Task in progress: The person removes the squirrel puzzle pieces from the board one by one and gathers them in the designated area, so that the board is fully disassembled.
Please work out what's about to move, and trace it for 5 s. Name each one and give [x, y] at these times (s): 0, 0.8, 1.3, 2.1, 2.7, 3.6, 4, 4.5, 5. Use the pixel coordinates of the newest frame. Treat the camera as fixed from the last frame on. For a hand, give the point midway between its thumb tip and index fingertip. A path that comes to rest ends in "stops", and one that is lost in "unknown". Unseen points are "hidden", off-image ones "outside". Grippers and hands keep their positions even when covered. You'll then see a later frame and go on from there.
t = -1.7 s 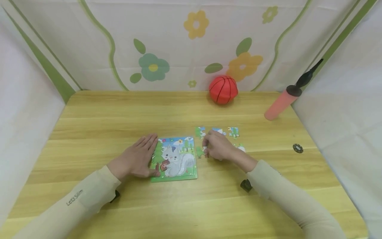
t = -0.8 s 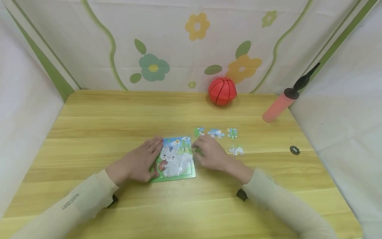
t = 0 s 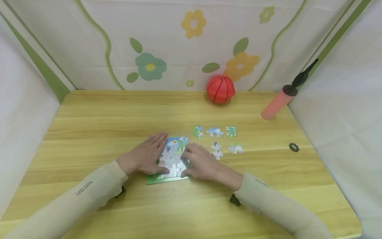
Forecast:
puzzle piece with white tail and green corner: [181, 169] [181, 169] [183, 168] [235, 165] [242, 167] stops
right hand: [180, 169] [179, 169] [180, 168] [234, 163] [240, 164] [241, 163] [239, 160] [203, 160] [171, 171]

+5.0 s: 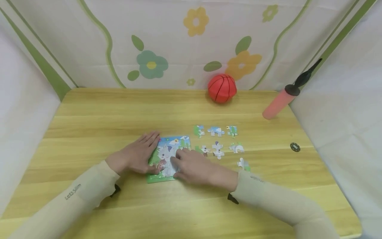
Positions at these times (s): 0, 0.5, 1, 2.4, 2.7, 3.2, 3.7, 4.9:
puzzle piece with grey squirrel body: [169, 171] [168, 170] [167, 170] [214, 168] [221, 171] stops
right hand: [173, 170] [169, 172] [167, 171] [215, 168] [221, 170] [220, 169] [222, 171] [162, 169]

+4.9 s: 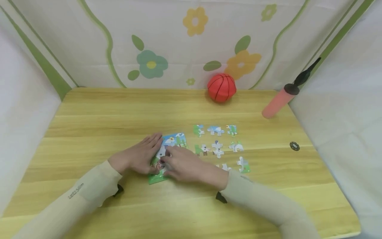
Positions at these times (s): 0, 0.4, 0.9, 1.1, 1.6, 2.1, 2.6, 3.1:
puzzle piece with brown stump on grass: [156, 173] [156, 172] [155, 171] [156, 170] [157, 172] [203, 168] [203, 171] hidden
left hand: [160, 155] [158, 155] [153, 156] stops
right hand: [162, 168] [158, 173] [157, 173] [158, 172] [160, 169] [200, 163] [202, 167] unknown

